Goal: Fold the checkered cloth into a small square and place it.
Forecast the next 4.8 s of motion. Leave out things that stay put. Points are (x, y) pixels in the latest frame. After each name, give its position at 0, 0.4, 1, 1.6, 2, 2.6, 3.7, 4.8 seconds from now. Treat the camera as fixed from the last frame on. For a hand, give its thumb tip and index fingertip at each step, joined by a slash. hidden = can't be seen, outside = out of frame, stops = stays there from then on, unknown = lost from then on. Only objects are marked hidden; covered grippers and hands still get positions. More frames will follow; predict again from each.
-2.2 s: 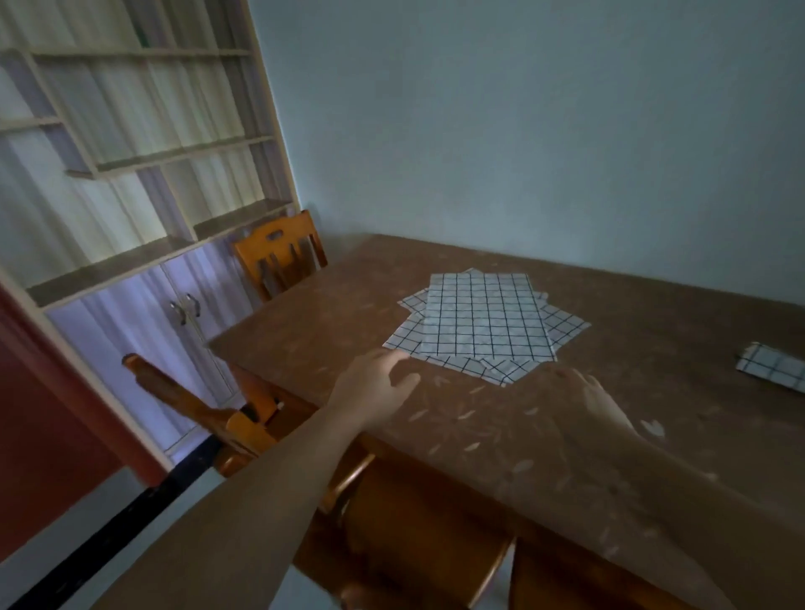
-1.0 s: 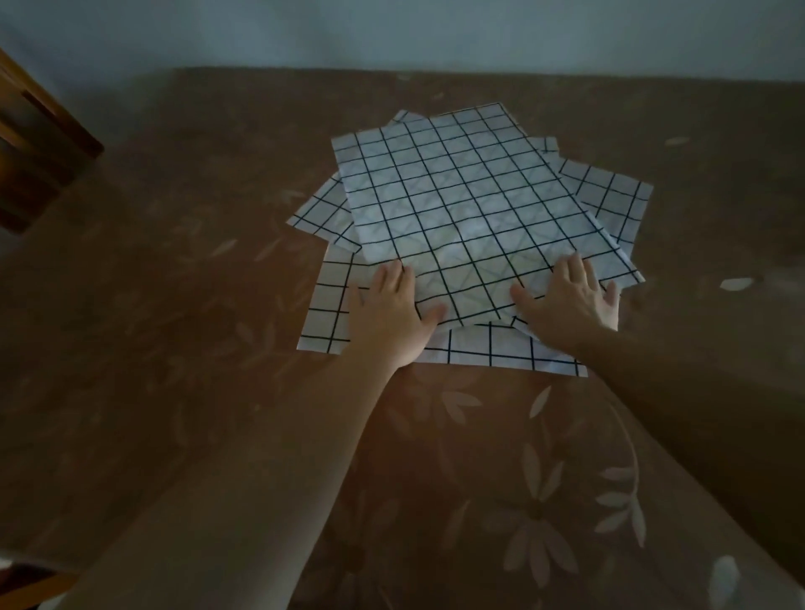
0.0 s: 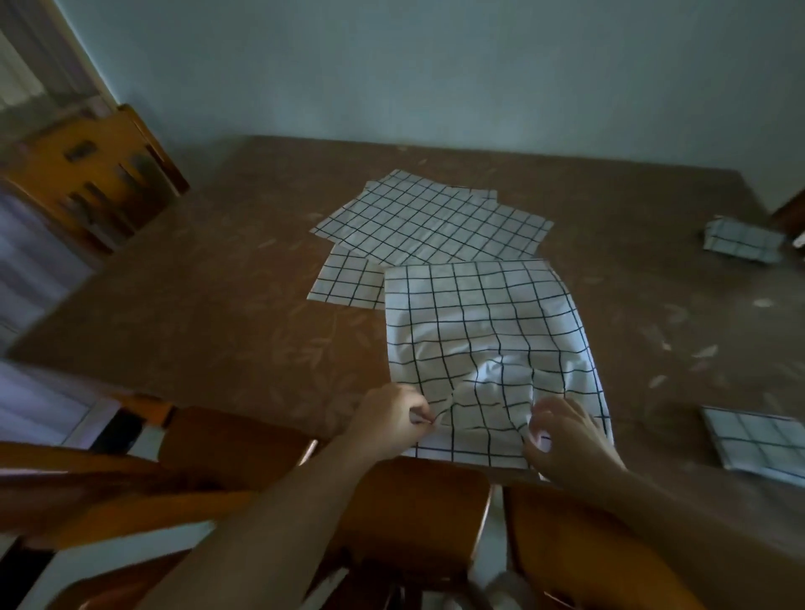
white checkered cloth: (491, 358) (501, 379) (497, 378) (520, 363) (586, 261) (599, 404) (603, 384) (598, 361)
left hand: (436, 420)/(429, 424) (439, 398)/(431, 389) (442, 369)/(438, 351) (487, 303)/(471, 310) (408, 189)/(383, 226) (539, 337)/(515, 335) (513, 333)/(500, 335) (488, 292)/(490, 301)
right hand: (517, 444)/(527, 447) (535, 417)/(548, 428) (523, 371)/(521, 357) (531, 334)/(528, 306) (643, 201)/(656, 222) (662, 301)/(651, 314) (717, 308)/(687, 328) (733, 325)/(744, 290)

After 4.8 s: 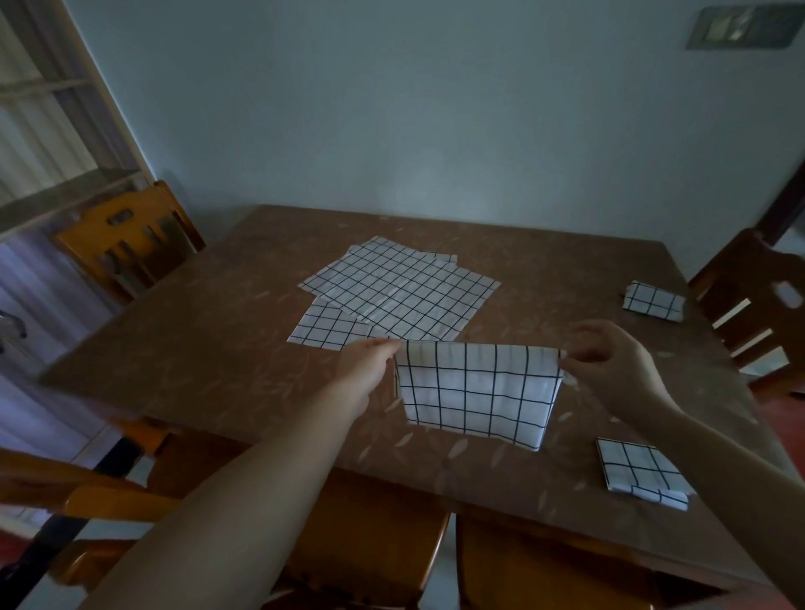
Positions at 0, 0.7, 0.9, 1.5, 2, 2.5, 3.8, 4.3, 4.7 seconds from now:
white checkered cloth: (479, 390) (479, 374) (477, 381) (512, 388) (476, 397) (475, 380) (484, 376) (494, 397) (501, 381)
left hand: (398, 337)/(397, 343) (395, 326)/(399, 331) (393, 328)/(398, 331) (457, 327)/(442, 305) (466, 315)/(461, 323) (453, 309)/(452, 321) (452, 303)/(453, 305) (491, 307)/(492, 321) (441, 317)/(417, 352)
right hand: (559, 363)/(566, 339) (559, 336)/(560, 325) (559, 344)/(557, 325) (515, 322)/(512, 317) (516, 348)/(519, 359) (519, 348)/(526, 359) (555, 328)/(552, 341) (475, 296)/(471, 298) (532, 262)/(526, 259)

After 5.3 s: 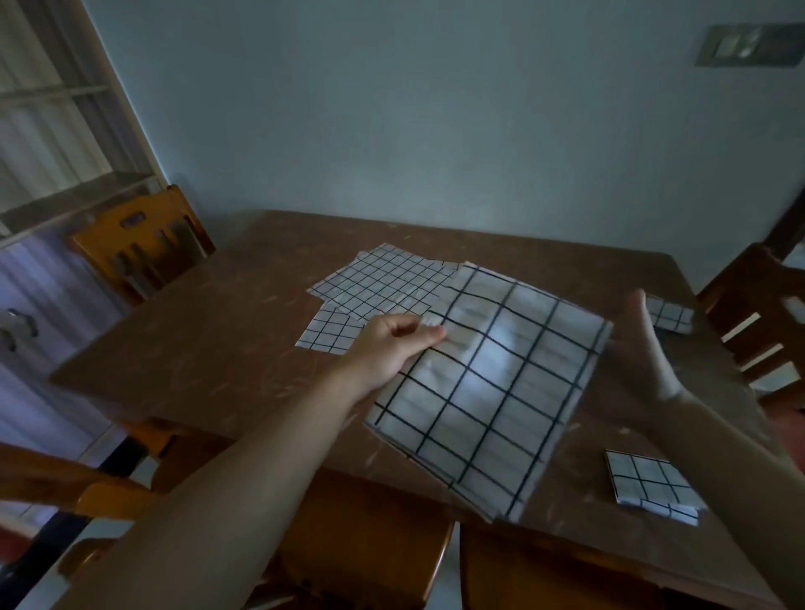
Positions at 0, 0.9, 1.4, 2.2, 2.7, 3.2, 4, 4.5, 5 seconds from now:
white checkered cloth: (491, 384) (499, 390) (488, 406) (450, 384) (480, 354) (485, 359) (489, 378) (498, 408) (475, 398)
left hand: (448, 328)/(440, 347) (424, 340)/(439, 338) (460, 350)/(464, 351) (432, 296)/(438, 305) (407, 274)/(448, 323) (457, 351)/(458, 364) (430, 331)/(454, 353) (462, 382)/(476, 340) (449, 332)/(426, 371)
right hand: (625, 285)/(516, 319) (546, 359)/(526, 363) (540, 359)/(512, 343) (527, 395)/(529, 404) (503, 343)/(494, 340) (512, 354)/(503, 365) (520, 353)/(511, 362) (485, 351)/(505, 382) (473, 349)/(479, 371)

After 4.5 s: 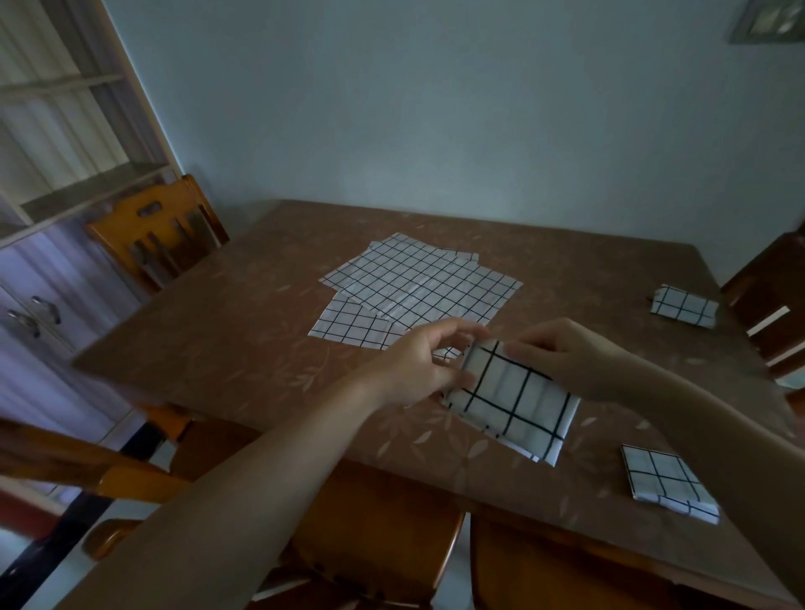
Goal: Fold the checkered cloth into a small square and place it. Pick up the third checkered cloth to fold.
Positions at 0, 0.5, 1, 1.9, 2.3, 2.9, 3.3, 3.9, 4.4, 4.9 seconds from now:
white checkered cloth: (513, 400) (489, 389) (442, 372) (382, 426) stops
white checkered cloth: (421, 283) (421, 283) (421, 283) (421, 283) (421, 283) (421, 283) (412, 283) (405, 306) (351, 317) (247, 268)
left hand: (478, 373)/(493, 331) (464, 323)/(441, 362) (401, 324)/(386, 358) (342, 422)/(354, 390) (355, 429)/(373, 403) (369, 306)/(369, 289) (391, 303)/(379, 289) (378, 316)/(367, 329) (345, 277)/(347, 286) (247, 207)/(254, 211)
right hand: (502, 343)/(522, 375) (489, 340)/(495, 363) (443, 384)/(446, 400) (393, 424)/(394, 402) (371, 440)/(390, 405) (415, 319)/(435, 313) (419, 318)/(450, 308) (402, 343)/(399, 350) (380, 326)/(379, 333) (308, 263)/(312, 270)

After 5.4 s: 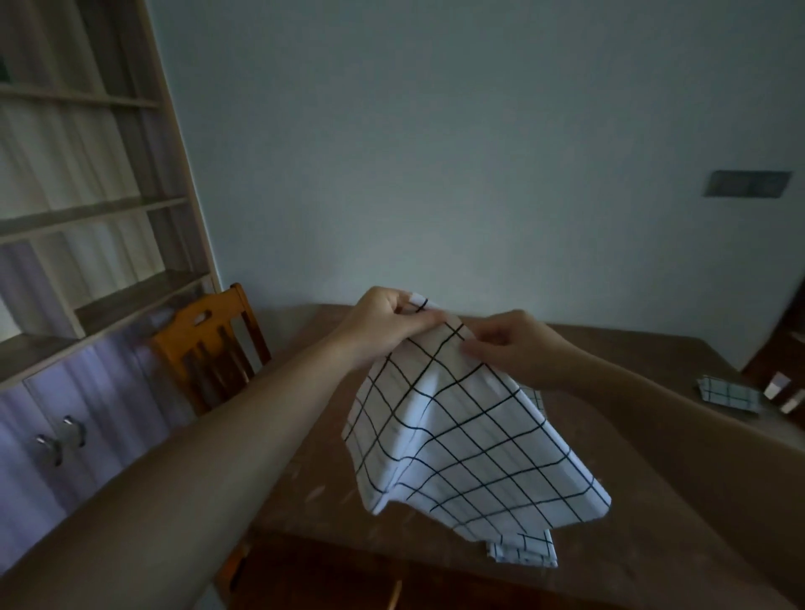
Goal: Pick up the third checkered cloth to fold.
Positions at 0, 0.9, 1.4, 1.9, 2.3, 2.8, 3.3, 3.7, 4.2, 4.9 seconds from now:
white checkered cloth: (459, 434) (539, 416) (583, 472) (585, 457) (563, 454) (546, 456) (541, 440) (539, 429) (515, 430) (482, 426)
right hand: (460, 343)/(478, 362) (595, 353)/(567, 369) (633, 417)/(629, 431) (660, 411)/(647, 417) (639, 408)/(629, 410) (623, 418)/(630, 376) (629, 405)/(623, 379) (640, 407)/(629, 395) (615, 440)/(607, 439) (572, 452)/(571, 462)

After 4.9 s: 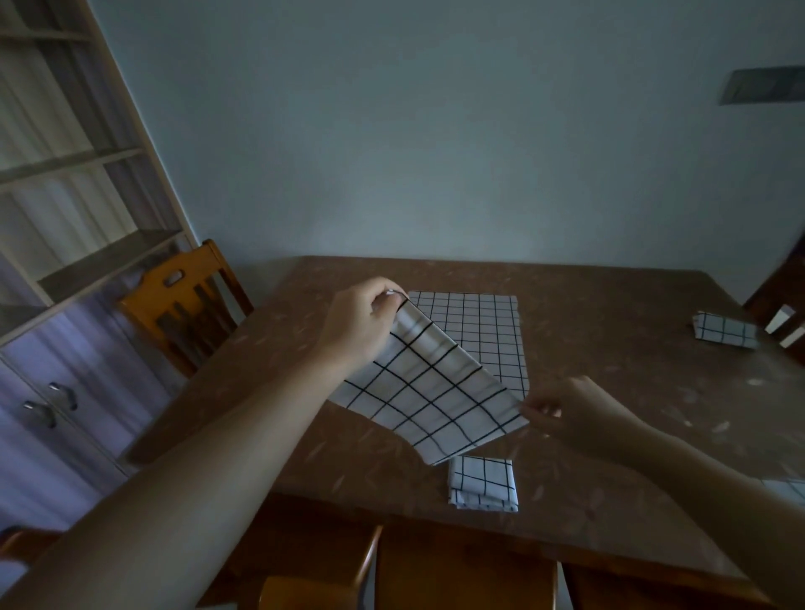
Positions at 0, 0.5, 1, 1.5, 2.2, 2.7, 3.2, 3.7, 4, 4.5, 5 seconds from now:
white checkered cloth: (428, 384) (517, 394) (519, 416) (478, 369) (459, 388) (454, 388) (476, 382) (485, 386) (490, 393) (507, 424) (516, 404)
left hand: (393, 291)/(405, 298) (467, 335)/(467, 318) (534, 326)/(538, 330) (469, 289)/(477, 292) (423, 285)/(434, 289) (420, 283)/(427, 288) (422, 279)/(437, 283) (430, 297)/(443, 300) (432, 301)/(451, 308) (510, 315)/(523, 333) (462, 336)/(457, 351)
right hand: (518, 408)/(518, 418) (518, 325)/(513, 331) (525, 330)/(530, 350) (570, 380)/(575, 388) (543, 340)/(531, 313) (529, 345)/(529, 348) (545, 319)/(545, 337) (562, 329)/(563, 325) (571, 334)/(575, 330) (503, 310)/(503, 327) (537, 267)/(545, 297)

